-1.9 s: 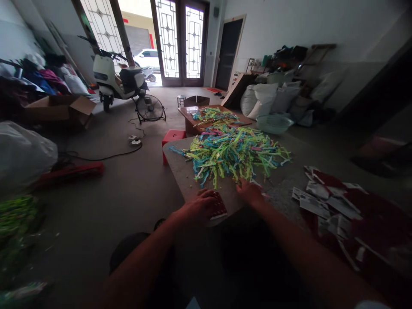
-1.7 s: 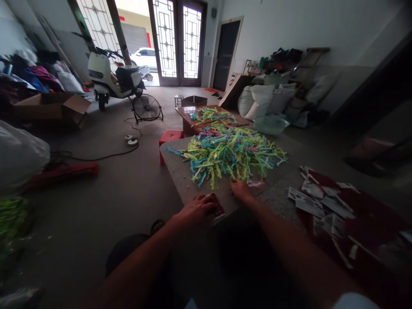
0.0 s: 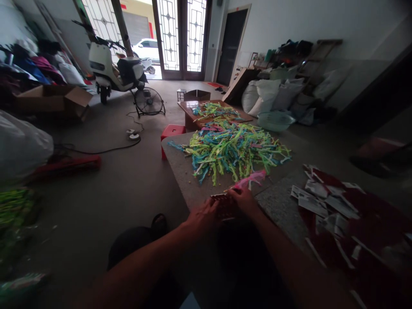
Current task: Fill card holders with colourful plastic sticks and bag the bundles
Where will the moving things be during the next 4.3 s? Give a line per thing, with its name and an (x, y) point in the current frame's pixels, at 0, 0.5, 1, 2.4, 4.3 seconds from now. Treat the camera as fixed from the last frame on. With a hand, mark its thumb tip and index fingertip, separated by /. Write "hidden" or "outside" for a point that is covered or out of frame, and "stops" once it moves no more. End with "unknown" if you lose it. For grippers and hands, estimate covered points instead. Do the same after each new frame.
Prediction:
red card holder: (223, 207) (220, 212) (219, 212) (220, 208) (211, 211)
pink plastic stick: (248, 179) (224, 179) (223, 179) (229, 171) (216, 172)
lime green plastic stick: hidden hidden hidden (224, 169) (206, 179)
left hand: (222, 220)/(221, 207) (211, 222)/(217, 204) (213, 224)/(217, 204) (215, 220)/(215, 207) (214, 189)/(216, 186)
right hand: (229, 190)/(228, 195) (214, 195)/(216, 196) (214, 194)/(216, 196) (224, 189)/(226, 193) (207, 196)/(206, 193)

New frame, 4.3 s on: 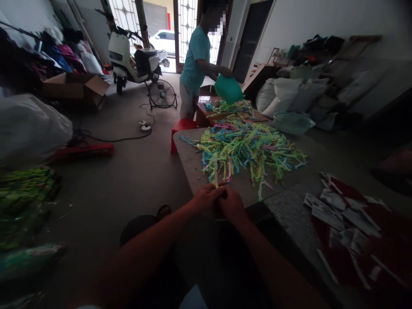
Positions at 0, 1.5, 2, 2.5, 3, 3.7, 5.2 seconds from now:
red card holder: (218, 209) (217, 209) (216, 205) (217, 204) (218, 199) (214, 201) (211, 206)
pink plastic stick: (225, 169) (225, 169) (225, 169) (228, 170) (236, 172) (225, 180) (201, 181)
lime green plastic stick: (216, 176) (215, 180) (207, 177) (207, 179) (208, 175) (209, 177) (196, 177)
left hand: (224, 188)/(225, 184) (210, 196)/(212, 195) (210, 194)/(211, 193) (210, 194)/(210, 193) (211, 191)/(208, 192) (210, 191)/(211, 193) (203, 195)/(202, 197)
right hand: (216, 193)/(214, 191) (214, 194)/(215, 197) (217, 191)/(211, 188) (224, 184)/(225, 189) (226, 192)/(223, 195) (215, 193)/(214, 195) (216, 185)/(219, 192)

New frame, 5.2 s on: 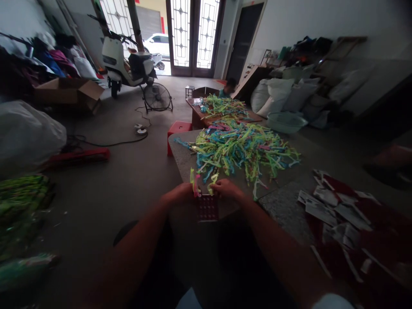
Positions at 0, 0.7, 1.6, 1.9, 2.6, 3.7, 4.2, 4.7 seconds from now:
red card holder: (208, 208) (205, 210) (207, 201) (208, 201) (207, 200) (207, 197) hidden hidden
lime green plastic stick: (212, 183) (211, 181) (218, 183) (217, 183) (216, 188) (198, 186) hidden hidden
right hand: (213, 186)/(216, 193) (225, 178)/(222, 178) (205, 197)/(207, 198) (205, 199)/(207, 201) (205, 196)/(207, 199) (203, 200)/(203, 198) (225, 171)/(225, 170) (220, 187)/(224, 193)

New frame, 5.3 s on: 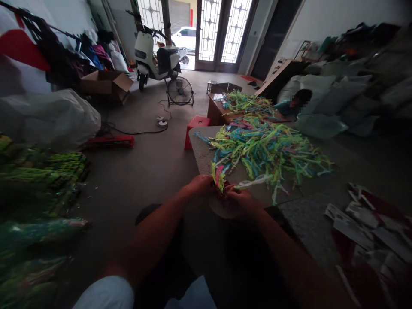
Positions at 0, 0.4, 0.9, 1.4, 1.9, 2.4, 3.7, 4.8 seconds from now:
pale green plastic stick: (251, 182) (239, 180) (233, 191) (238, 184) (236, 185) (228, 195) (230, 194) (228, 190)
right hand: (226, 194)/(225, 191) (222, 195)/(223, 201) (220, 196)/(224, 203) (220, 196)/(225, 205) (220, 195)/(223, 203) (220, 197)/(219, 197) (221, 197)/(220, 195) (223, 196)/(223, 195)

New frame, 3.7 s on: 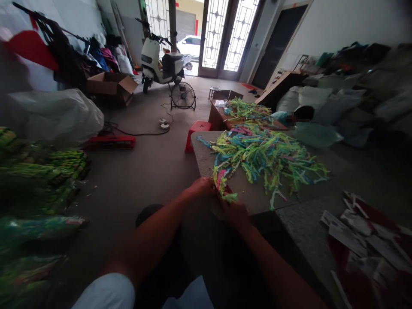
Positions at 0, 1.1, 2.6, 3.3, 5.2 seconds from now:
pink plastic stick: (221, 177) (221, 176) (212, 175) (218, 173) (211, 172)
lime green plastic stick: (215, 175) (215, 175) (207, 175) (212, 172) (205, 172)
lime green plastic stick: (222, 185) (222, 185) (211, 182) (216, 178) (216, 180)
pale green plastic stick: (230, 197) (228, 193) (215, 190) (221, 186) (220, 184)
lime green plastic stick: hidden hidden hidden (248, 182) (227, 179)
left hand: (219, 192)/(214, 192) (219, 192)/(215, 193) (215, 191)/(211, 191) (215, 190)/(213, 189) (208, 187)/(208, 188)
right hand: (221, 200)/(220, 197) (223, 198)/(223, 198) (231, 173)/(231, 176) (232, 195)/(232, 201) (221, 193)/(219, 193)

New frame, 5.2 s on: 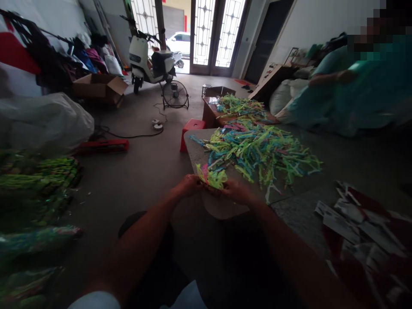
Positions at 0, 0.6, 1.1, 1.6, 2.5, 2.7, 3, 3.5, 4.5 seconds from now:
lime green plastic stick: (211, 179) (203, 182) (198, 182) (202, 180) stops
pale green plastic stick: (216, 183) (210, 188) (203, 188) (206, 187) stops
lime green plastic stick: (221, 178) (218, 187) (207, 191) (210, 189) (212, 187) stops
blue plastic stick: hidden (213, 170) (212, 170) (233, 171) (228, 190) (230, 191) (230, 195) (227, 195) (223, 192)
right hand: (216, 192)/(214, 192) (212, 196)/(210, 193) (228, 170)/(225, 170) (227, 189)/(225, 189) (215, 203)/(216, 203) (216, 202)/(216, 201) (216, 201)/(217, 201) stops

